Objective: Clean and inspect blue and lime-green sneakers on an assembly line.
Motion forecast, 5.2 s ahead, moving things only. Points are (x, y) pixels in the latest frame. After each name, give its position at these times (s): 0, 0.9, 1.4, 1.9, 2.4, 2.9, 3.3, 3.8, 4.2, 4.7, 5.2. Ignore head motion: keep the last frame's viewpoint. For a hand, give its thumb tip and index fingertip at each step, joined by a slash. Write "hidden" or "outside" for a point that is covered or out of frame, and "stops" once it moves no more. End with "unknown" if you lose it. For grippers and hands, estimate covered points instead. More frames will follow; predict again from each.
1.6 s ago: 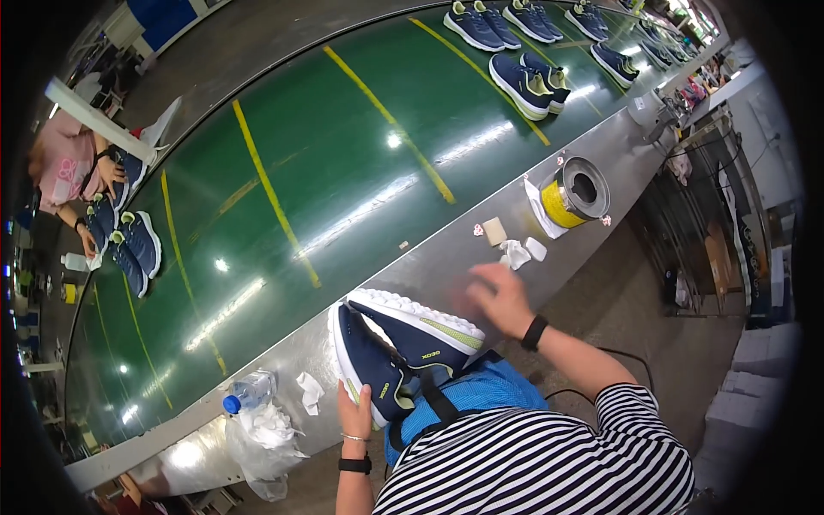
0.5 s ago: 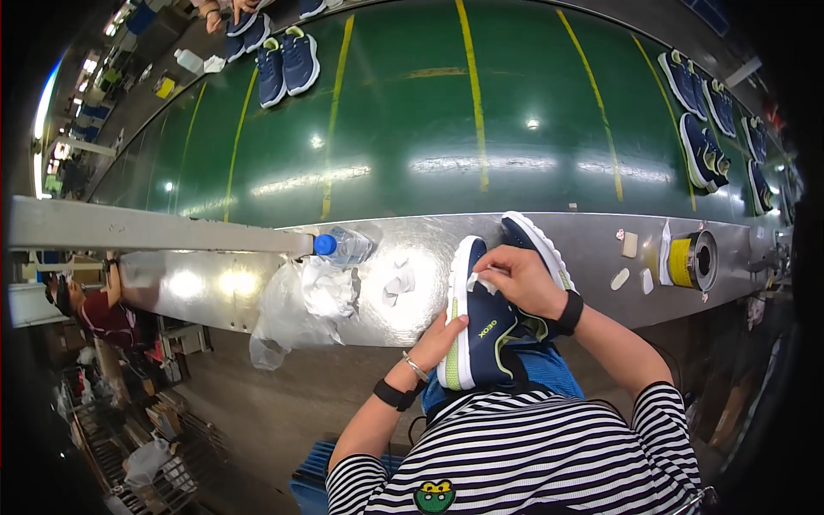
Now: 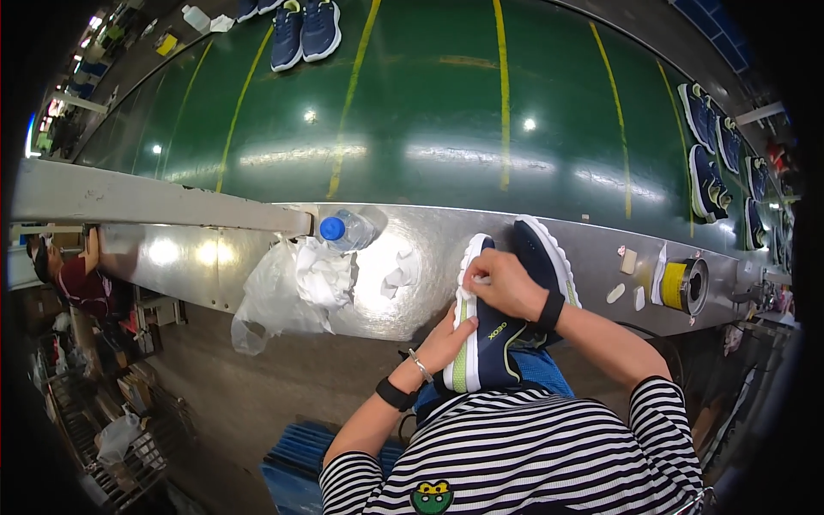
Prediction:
navy and lime-green sneaker: (484, 328) (488, 319) (487, 329) (487, 328) (489, 329) (483, 307) (488, 305) (484, 312) (471, 316) (476, 277) (473, 280)
small white cleaning cloth: (471, 282) (490, 231) (472, 274) (475, 286) (481, 268) (471, 313) (485, 347) (527, 300) (489, 286) (595, 310) (616, 305)
left hand: (475, 321)/(471, 302) (476, 322)/(465, 301) (480, 322)/(468, 298) (486, 324)/(464, 297) (490, 327)/(460, 298) (492, 368)/(465, 310) (490, 369)/(467, 308) (489, 365)/(463, 303) (472, 360)/(452, 307) (492, 342)/(487, 310) (551, 316)/(544, 325)
right hand: (472, 276)/(473, 274) (500, 230)/(496, 228) (481, 277)/(477, 273) (484, 288)/(481, 286) (490, 268)/(487, 267) (484, 312)/(481, 311) (493, 341)/(490, 339) (527, 297)/(524, 290) (493, 291)/(491, 286) (595, 314)/(596, 309) (612, 300)/(611, 297)

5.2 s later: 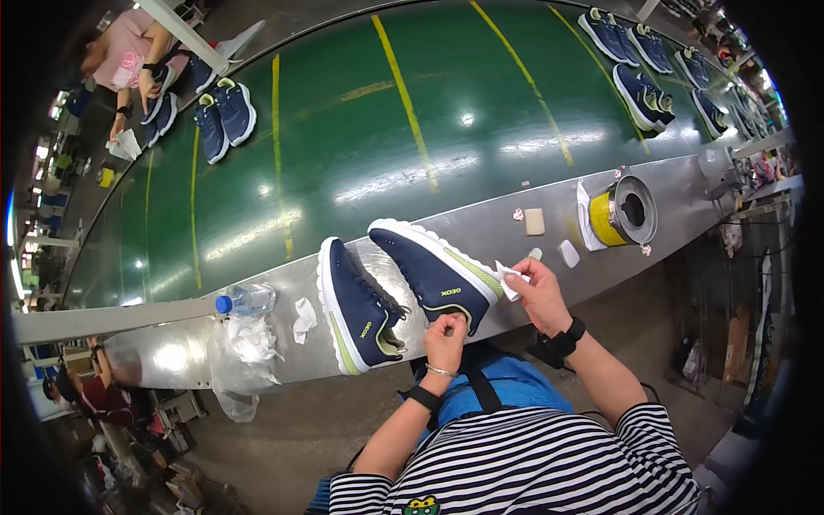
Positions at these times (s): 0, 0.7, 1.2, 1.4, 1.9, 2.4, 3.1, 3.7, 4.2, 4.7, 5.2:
navy and lime-green sneaker: (358, 309) (358, 309) (358, 309) (358, 309) (358, 309) (358, 309) (358, 309) (363, 296) (350, 262) (371, 273) (367, 281)
navy and lime-green sneaker: (439, 274) (436, 264) (433, 268) (428, 269) (432, 277) (432, 275) (422, 279) (430, 271) (433, 245) (423, 257) (427, 261)
small white cleaning cloth: (509, 279) (485, 278) (457, 255) (460, 275) (434, 226) (424, 219) (553, 226) stops
left hand: (461, 313)/(461, 324) (467, 301)/(454, 309) (467, 318)/(447, 319) (464, 318)/(446, 327) (462, 324)/(441, 339) (465, 322)/(443, 340) (446, 329)/(425, 330) (351, 317)/(337, 308) (315, 269)/(349, 257) (343, 282)/(362, 277) (360, 321)/(365, 308)
right hand: (508, 275)/(509, 272) (481, 274)/(478, 269) (462, 265)/(466, 261) (462, 275)/(466, 272) (439, 234)/(441, 231) (431, 229)/(434, 227) (560, 240)/(558, 223) (438, 285)/(441, 263) (463, 231)/(423, 230) (446, 253)/(429, 253) (446, 291)/(436, 275)

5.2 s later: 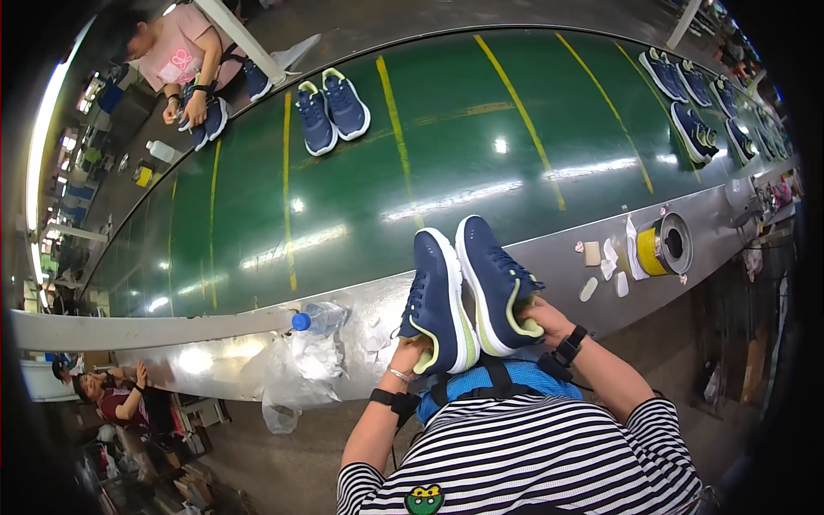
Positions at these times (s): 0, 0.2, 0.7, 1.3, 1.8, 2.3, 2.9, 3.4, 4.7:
navy and lime-green sneaker: (497, 286) (498, 285) (495, 281) (504, 282) (508, 285) (501, 288) (506, 319) (536, 316) (538, 331)
small white cleaning cloth: (608, 259) (608, 259) (608, 259) (608, 259) (608, 259) (608, 259) (605, 258) (610, 265) (680, 248)
left hand: (428, 341)/(432, 329) (426, 340)/(434, 330) (425, 338)/(432, 326) (425, 327)/(430, 308) (424, 340)/(421, 320) (433, 336)/(407, 300) (491, 319)/(496, 312) (530, 316)/(524, 310) (527, 331)/(524, 325)
right hand: (516, 315)/(506, 299) (519, 313)/(507, 301) (519, 308)/(506, 297) (523, 314)/(512, 297) (530, 314)/(516, 304) (515, 322)/(501, 308) (601, 263)/(603, 262) (609, 262)/(609, 264) (675, 251)/(674, 245)

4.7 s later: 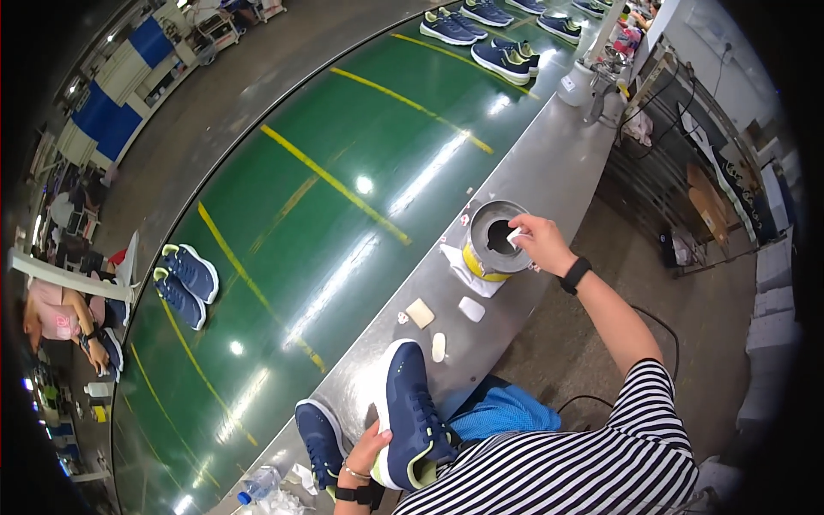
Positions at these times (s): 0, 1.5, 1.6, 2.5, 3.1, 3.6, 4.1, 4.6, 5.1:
navy and lime-green sneaker: (409, 417) (412, 442) (413, 444) (418, 473) (419, 470) stops
small white cleaning cloth: (516, 237) (433, 344) (423, 358) (413, 433) (424, 418) (420, 426) (428, 407) (427, 424) (435, 417)
left hand: (390, 431)/(397, 414) (387, 436)/(406, 431) (388, 437)/(408, 433) (413, 446)/(425, 448) (412, 445)/(424, 447) (413, 448)/(425, 450) stops
right hand: (516, 239)/(512, 233) (451, 330)/(443, 330) (444, 347)/(437, 347) (429, 422)/(426, 421) (443, 410)/(436, 410) (438, 419)/(430, 419) (439, 413)/(429, 413) (445, 417)/(439, 420) (449, 414)/(444, 415)

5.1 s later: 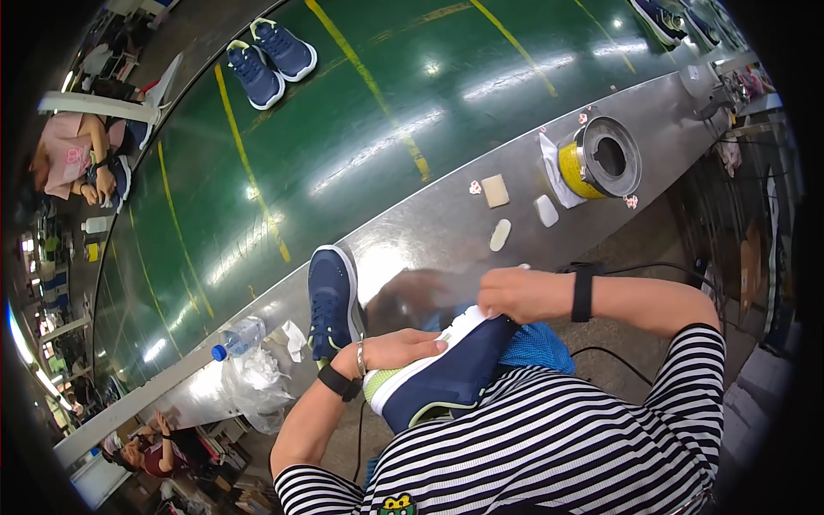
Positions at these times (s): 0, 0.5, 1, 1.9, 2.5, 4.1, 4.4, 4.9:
navy and lime-green sneaker: (333, 301) (333, 301) (333, 301) (333, 301) (333, 301) (471, 53) (483, 50) (483, 50)
navy and lime-green sneaker: (440, 371) (437, 373) (436, 376) (423, 328) (412, 282) (510, 35) (519, 31) (519, 31)
small white cleaning cloth: (483, 310) (472, 313) (474, 316) (465, 229) stops
left hand: (445, 345)/(450, 348) (444, 347)/(449, 349) (443, 352)/(448, 351) (397, 336)/(410, 315) (394, 313)/(396, 299) (451, 342)/(445, 333) (433, 320)/(425, 301) (460, 334)/(468, 316)
right hand: (495, 313)/(490, 313) (490, 316)/(482, 314) (491, 317)/(483, 317) (467, 229)/(460, 221) (420, 338)/(432, 280) (509, 103)/(504, 81) (550, 180)/(543, 136) (582, 369)/(592, 344)

